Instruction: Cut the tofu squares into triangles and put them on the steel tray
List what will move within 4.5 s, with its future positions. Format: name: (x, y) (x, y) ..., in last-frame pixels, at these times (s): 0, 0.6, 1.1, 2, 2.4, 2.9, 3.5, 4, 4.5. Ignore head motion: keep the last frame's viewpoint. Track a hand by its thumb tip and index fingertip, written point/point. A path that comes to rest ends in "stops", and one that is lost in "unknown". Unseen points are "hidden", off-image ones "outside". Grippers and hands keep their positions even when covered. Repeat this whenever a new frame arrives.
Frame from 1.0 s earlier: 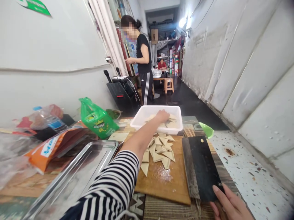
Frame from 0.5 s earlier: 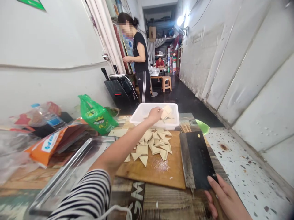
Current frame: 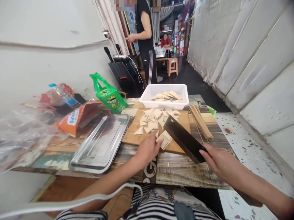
cleaver with wooden handle: (188, 143) (183, 146) (189, 141) (183, 147) (190, 133) (198, 131) (202, 134) (197, 135) (190, 147)
tofu square: hidden hidden hidden (174, 130) (174, 130) (174, 130) (176, 128) (174, 141) (174, 144)
left hand: (163, 140)/(160, 136) (165, 148)/(161, 143) (163, 149)/(164, 144) (165, 151)/(168, 148) (160, 142)/(163, 143) (167, 139)/(167, 138) (176, 134)/(173, 128) (172, 148)/(172, 145) (172, 154)/(174, 147)
right hand: (202, 150)/(200, 153) (198, 154)/(198, 156) (200, 147)/(203, 151) (200, 157)/(200, 159) (204, 146)/(207, 149) (213, 146)/(218, 151) (215, 146)/(221, 153) (209, 147)/(213, 152) (204, 155)/(209, 158)

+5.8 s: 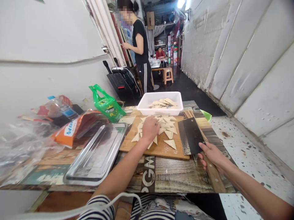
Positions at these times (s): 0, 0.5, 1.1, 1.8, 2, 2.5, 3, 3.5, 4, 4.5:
cleaver with wooden handle: (194, 139) (174, 137) (173, 132) (113, 143) (119, 135) (181, 132) (186, 131) (172, 131) (168, 129) (115, 139)
bunch of tofu triangles: (166, 126) (162, 129) (166, 118) (107, 147) (107, 154) (100, 149) stops
bunch of tofu triangles: hidden hidden hidden (147, 120) (147, 120) (147, 120) (155, 117) (163, 122) (157, 122) (100, 145)
left hand: (158, 122)/(158, 122) (169, 125)/(161, 118) (175, 120)/(166, 110) (107, 137)/(102, 129) (108, 143)/(110, 138) (147, 118)/(145, 116) (156, 117)/(153, 114) (169, 115)/(166, 117) (163, 112)/(159, 110) (109, 130)/(110, 127)
right hand: (196, 142)/(200, 147) (174, 140)/(176, 142) (171, 138)/(175, 143) (107, 144)/(110, 147) (121, 134)/(122, 136) (182, 139)/(187, 144) (187, 136)/(190, 141) (174, 134)/(176, 135) (166, 135)/(170, 137) (117, 142)/(117, 141)

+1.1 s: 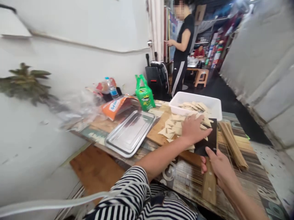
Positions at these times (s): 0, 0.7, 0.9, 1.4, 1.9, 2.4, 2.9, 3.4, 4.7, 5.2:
cleaver with wooden handle: (207, 142) (142, 130) (148, 124) (214, 145) (218, 145) (202, 139) (200, 136) (146, 127) (190, 147) (179, 138)
bunch of tofu triangles: (201, 124) (133, 131) (131, 137) (128, 129) stops
bunch of tofu triangles: hidden (180, 120) (180, 120) (180, 120) (187, 119) (195, 127) (192, 125) (136, 127) (135, 120) (135, 120)
bunch of tofu triangles: (172, 128) (172, 128) (172, 128) (172, 128) (172, 128) (172, 128) (172, 128) (172, 128) (175, 134) (173, 132)
left hand: (210, 129)/(202, 115) (137, 122)/(135, 114) (137, 127)/(139, 124) (177, 117)/(173, 114) (185, 119)/(181, 115) (200, 122)/(195, 122) (197, 116)/(192, 113) (141, 117)/(141, 114) (177, 131)/(177, 122) (182, 133)/(179, 122)
right hand: (203, 147)/(206, 153) (138, 128)/(139, 132) (150, 124)/(151, 126) (215, 152)/(219, 160) (218, 151)/(222, 158) (203, 143)/(205, 145) (196, 141)/(199, 144) (146, 130)/(147, 129) (187, 152)/(190, 157) (176, 142)/(177, 144)

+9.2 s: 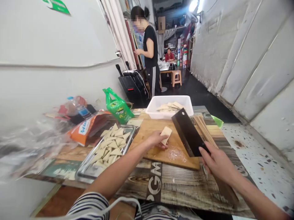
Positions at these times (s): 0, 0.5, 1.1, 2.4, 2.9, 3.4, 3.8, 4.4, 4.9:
cleaver with wooden handle: (191, 134) (175, 136) (176, 138) (169, 145) (184, 137) (190, 141) (193, 140) (192, 137) (179, 140)
rectangular tofu slice: (166, 134) (164, 139) (164, 141) (157, 146) (162, 141) hidden hidden hidden hidden
tofu square: hidden hidden hidden (166, 131) (166, 131) (166, 131) (166, 131) (167, 141) (165, 139)
left hand: (170, 137)/(166, 136) (165, 146)/(164, 142) (164, 146)/(164, 143) (157, 151)/(161, 147) (162, 148)/(166, 143) (147, 141)/(152, 136) (146, 132)/(143, 128) (166, 143)/(172, 140) (166, 148)/(168, 145)
right hand: (199, 148)/(201, 153) (187, 139)/(189, 141) (186, 139)/(189, 141) (181, 147)/(184, 150) (196, 150)/(197, 149) (199, 154)/(203, 159) (200, 153)/(206, 161) (202, 150)/(205, 155) (189, 144)/(191, 149)

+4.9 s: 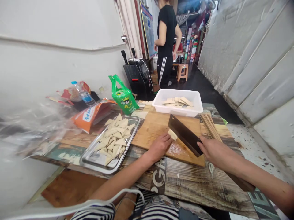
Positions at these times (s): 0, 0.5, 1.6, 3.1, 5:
cleaver with wooden handle: (187, 137) (187, 138) (188, 137) (203, 138) (204, 143)
left hand: (172, 143)/(174, 140) (174, 144)/(176, 141) (174, 144)/(176, 141) (173, 140)/(174, 132) (182, 99)/(181, 97)
right hand: (199, 142)/(200, 147) (199, 144)/(198, 149) (201, 143)/(202, 145) (208, 148)/(211, 159) (211, 151)/(208, 157)

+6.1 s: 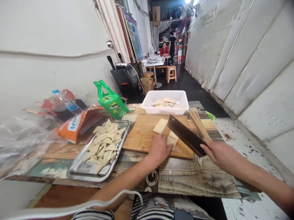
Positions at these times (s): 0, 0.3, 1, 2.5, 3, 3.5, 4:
cleaver with wooden handle: (188, 137) (185, 139) (188, 138) (174, 145) (190, 136) (192, 136) (193, 137)
rectangular tofu slice: (172, 140) (171, 142) (168, 143) (164, 144) (165, 145) (150, 133) hidden
left hand: (173, 144)/(168, 140) (173, 147)/(170, 142) (165, 149)/(166, 146) (161, 152)/(164, 148) (161, 148)/(168, 144) (144, 133)/(148, 131) (114, 126)/(114, 123)
right hand: (202, 144)/(203, 147) (199, 145)/(202, 148) (200, 145)/(202, 148) (189, 154)/(192, 158) (202, 149)/(203, 155) unknown

